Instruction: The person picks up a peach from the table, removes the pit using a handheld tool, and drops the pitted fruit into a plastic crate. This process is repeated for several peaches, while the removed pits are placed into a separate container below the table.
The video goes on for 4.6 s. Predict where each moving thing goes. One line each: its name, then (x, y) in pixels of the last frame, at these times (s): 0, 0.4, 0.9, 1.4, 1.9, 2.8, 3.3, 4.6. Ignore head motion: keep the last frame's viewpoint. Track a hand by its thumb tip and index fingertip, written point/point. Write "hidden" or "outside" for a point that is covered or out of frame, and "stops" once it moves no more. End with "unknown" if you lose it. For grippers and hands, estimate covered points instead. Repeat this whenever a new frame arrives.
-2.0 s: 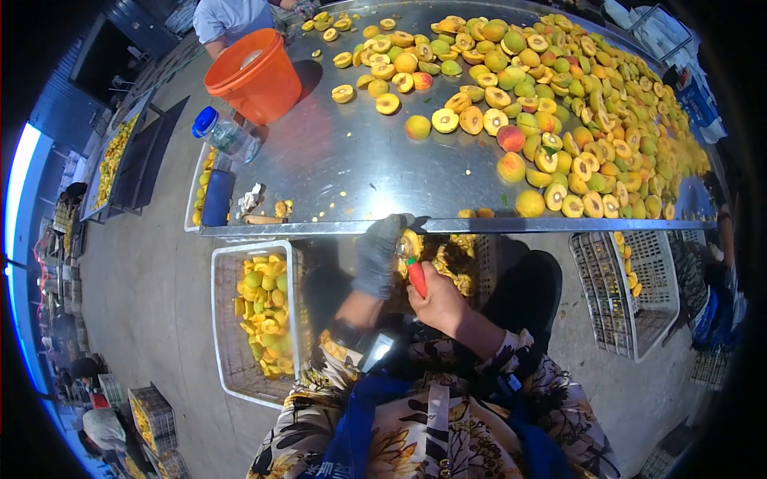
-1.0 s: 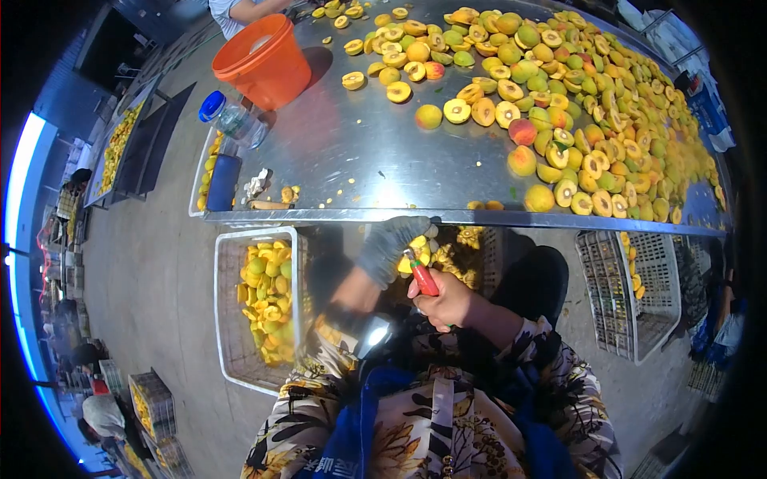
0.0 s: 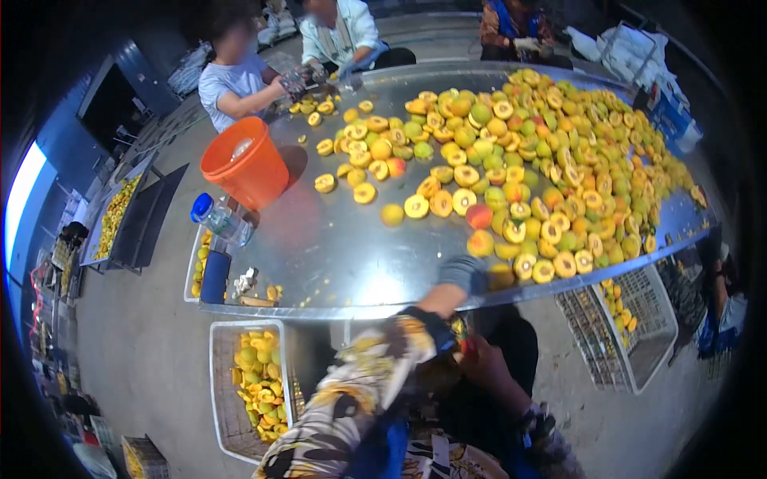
red-handled pitting tool: (464, 344) (508, 343) (421, 337) (430, 322) (399, 349) (396, 356) (392, 364) (435, 360)
yellow-orange peach half: (499, 277) (484, 267) (386, 311) (400, 332) (378, 327) (387, 334) (387, 345) hidden
left hand: (485, 281)/(482, 273) (490, 279)/(475, 262) (355, 288)/(387, 283) (361, 303)/(398, 302) (350, 306)/(375, 302) (380, 306)/(389, 308) (388, 318)/(397, 322) (409, 226)/(400, 208)
right hand: (456, 355)/(464, 345) (495, 354)/(502, 344) (409, 346)/(420, 327) (404, 335)/(412, 318) (388, 360)/(401, 348) (391, 369)/(389, 361) (383, 389)/(380, 382) (434, 378)/(441, 366)

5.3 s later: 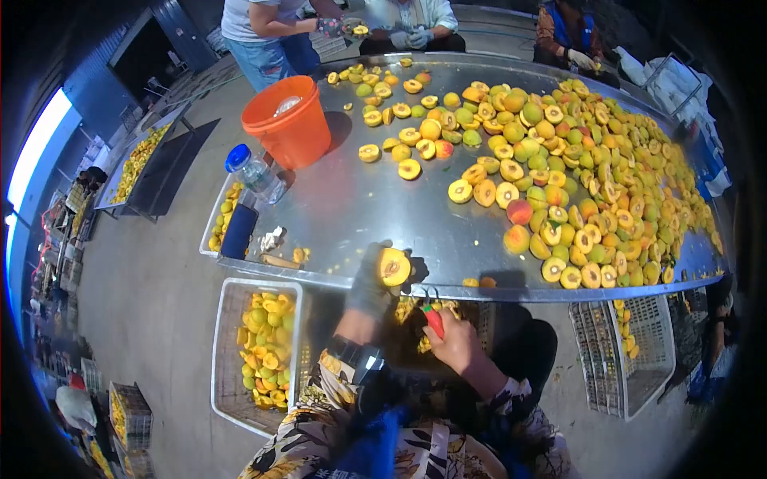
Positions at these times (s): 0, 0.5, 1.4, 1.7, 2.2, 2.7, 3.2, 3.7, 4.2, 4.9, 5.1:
red-handled pitting tool: (434, 321) (444, 315) (420, 335) (417, 345) (414, 340) (404, 360) (396, 353) (407, 351) (436, 351) (513, 338) (476, 325)
yellow-green peach half: (393, 266) (418, 323) (409, 314) (408, 322) (409, 317) (417, 317) (397, 321) (385, 314) hidden hidden hidden
red-blushed peach half: (516, 239) (516, 239) (516, 239) (516, 239) (516, 239) (516, 239) (516, 239) (516, 239) (516, 239) (494, 256) (444, 282)
left hand: (379, 242)/(394, 245) (404, 273)/(431, 297) (391, 283)/(411, 288) (398, 277)/(422, 295) (407, 284)/(416, 294) (421, 313)/(424, 310) (393, 301)/(395, 300) (367, 281)/(384, 287) (366, 258)/(360, 243) (500, 236)/(502, 239) (433, 250)/(457, 270)
right hand: (426, 329)/(438, 317) (426, 326)/(436, 304) (410, 344)/(422, 335) (412, 355)/(418, 345) (407, 348)/(410, 343) (404, 369)/(404, 364) (388, 374)/(384, 364) (400, 375)/(394, 369) (437, 362)/(443, 351) (502, 347)/(511, 338) (466, 333)/(477, 321)

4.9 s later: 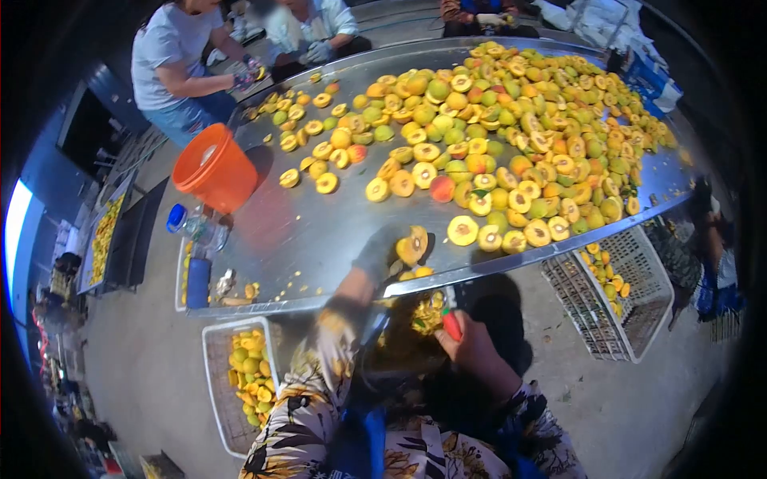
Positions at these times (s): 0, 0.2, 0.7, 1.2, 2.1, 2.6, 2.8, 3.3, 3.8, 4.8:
red-handled pitting tool: (451, 323) (403, 319) (373, 338) (371, 349) (378, 339) (377, 347) (369, 344) (369, 348) (361, 354) (364, 362)
red-blushed peach half: (412, 245) (361, 285) (353, 315) (350, 326) (362, 318) (358, 325) (348, 315) (361, 325) (350, 335) (280, 319)
left hand: (409, 225)/(416, 227) (338, 259)/(370, 271) (327, 295)/(353, 298) (335, 300)/(355, 310) (338, 298)/(357, 300) (345, 303)/(363, 305) (347, 311)/(347, 293) (359, 300)/(364, 299) (347, 315)/(360, 309) (259, 307)/(271, 304)
right hand: (440, 334)/(450, 323) (394, 329)/(404, 315) (366, 347)/(378, 335) (369, 359)/(371, 346) (376, 349)/(381, 337) (370, 356)/(370, 344) (358, 356)/(362, 348) (367, 361)/(367, 351) (358, 379)/(352, 373) (361, 370)/(355, 365)

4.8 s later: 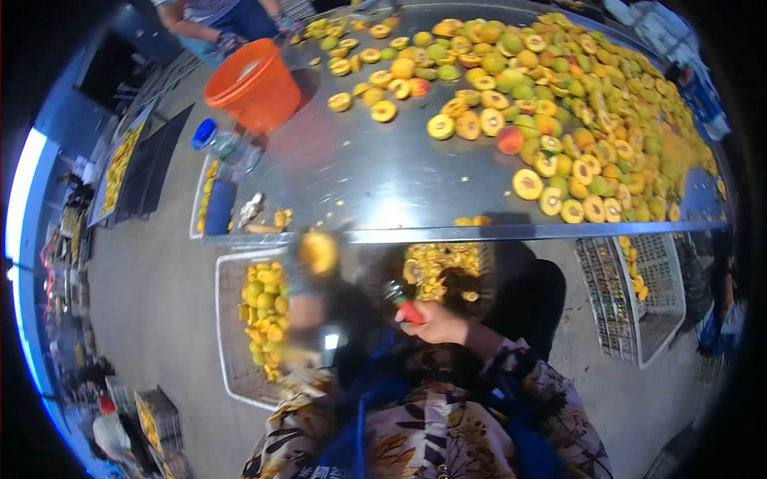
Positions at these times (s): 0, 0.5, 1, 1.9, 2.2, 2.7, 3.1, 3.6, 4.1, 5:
red-handled pitting tool: (410, 311) (491, 286) (552, 239) (449, 266) (449, 246) (424, 276) (416, 292) (425, 310) (428, 293) (415, 303)
yellow peach half: (527, 183) (527, 183) (516, 217) (420, 275) (420, 241) (411, 248) (406, 258) (429, 272) (419, 263) (404, 277)
left hand: (296, 237)/(311, 234) (501, 174)/(496, 157) (519, 223)/(526, 200) (406, 211)/(442, 228) (391, 224)/(413, 213) (386, 220)/(408, 224) (486, 235)/(502, 241) (411, 250)/(425, 242) (406, 234)/(420, 232) (402, 252)/(411, 250)
right hand: (405, 321)/(399, 314) (483, 298)/(492, 287) (536, 240)/(548, 218) (430, 278)/(433, 252) (427, 245)/(430, 242) (416, 285)/(428, 274) (417, 298)/(418, 287) (430, 304)/(424, 308) (415, 304)/(418, 295) (410, 330)/(401, 323)

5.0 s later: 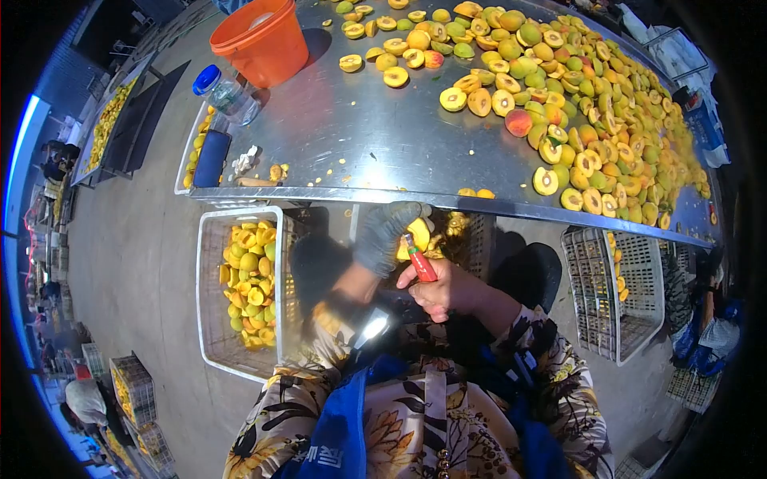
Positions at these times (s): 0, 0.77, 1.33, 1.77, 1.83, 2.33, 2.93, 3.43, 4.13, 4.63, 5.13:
red-handled pitting tool: (422, 266) (435, 257) (441, 240) (526, 180) (542, 163) (500, 173) (457, 248) (436, 258) (421, 267) (419, 275) (422, 280)
yellow peach half: (415, 237) (400, 224) (395, 218) hidden hidden hidden hidden hidden hidden hidden hidden
pale yellow peach half: (545, 181) (545, 181) (545, 181) (545, 181) (541, 181) (495, 184) (415, 213) (432, 228) (418, 238) (417, 247) (309, 224)
left hand: (416, 210)/(423, 210) (383, 187)/(400, 195) (360, 182)/(400, 191) (249, 246)/(238, 243) (250, 244)/(244, 241) (427, 194)/(444, 201) (403, 185)/(419, 183) (426, 200)/(436, 199) (420, 206)/(421, 208) (424, 217)/(426, 220) (303, 206)/(307, 202)
right hand: (415, 294)/(405, 286) (425, 281)/(413, 273) (418, 244)/(425, 222) (517, 187)/(531, 176) (529, 176)/(545, 167) (489, 207)/(494, 167) (440, 255)/(457, 229) (427, 267)/(440, 255) (415, 278)/(412, 268) (408, 300)/(400, 291) (428, 299)/(418, 286)

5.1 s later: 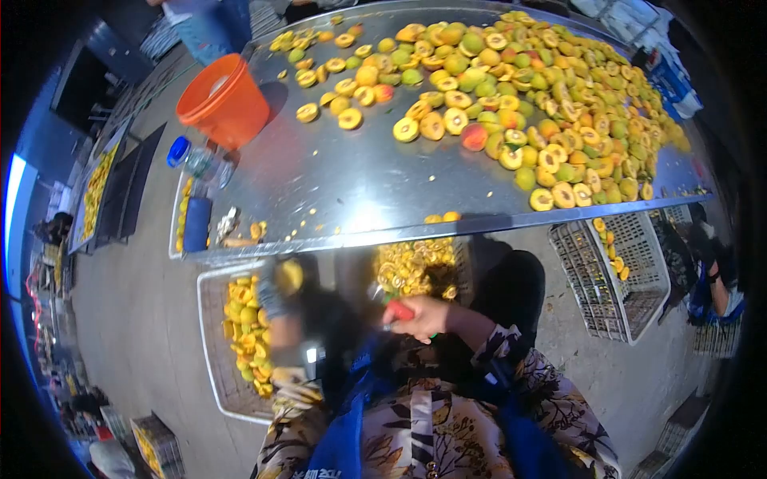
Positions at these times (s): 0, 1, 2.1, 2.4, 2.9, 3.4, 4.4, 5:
red-handled pitting tool: (399, 311) (492, 226) (387, 274) (389, 280) (391, 283) (390, 293) (404, 300) hidden
yellow peach half: (405, 129) (440, 184) (371, 243) (381, 246) (380, 254) (378, 269) hidden hidden
left hand: (280, 260)/(284, 256) (456, 195)/(460, 160) (344, 221)/(363, 216) (361, 218)/(381, 224) (369, 225)/(379, 227) (379, 242)/(385, 245) (241, 244)/(237, 241) (458, 111)/(441, 90)
right hand: (408, 328)/(397, 317) (472, 232)/(477, 222) (379, 284)/(389, 272) (384, 291)/(388, 281) (380, 297)/(381, 288) (385, 312)/(380, 306) (416, 309)/(412, 301) (448, 284)/(452, 283)

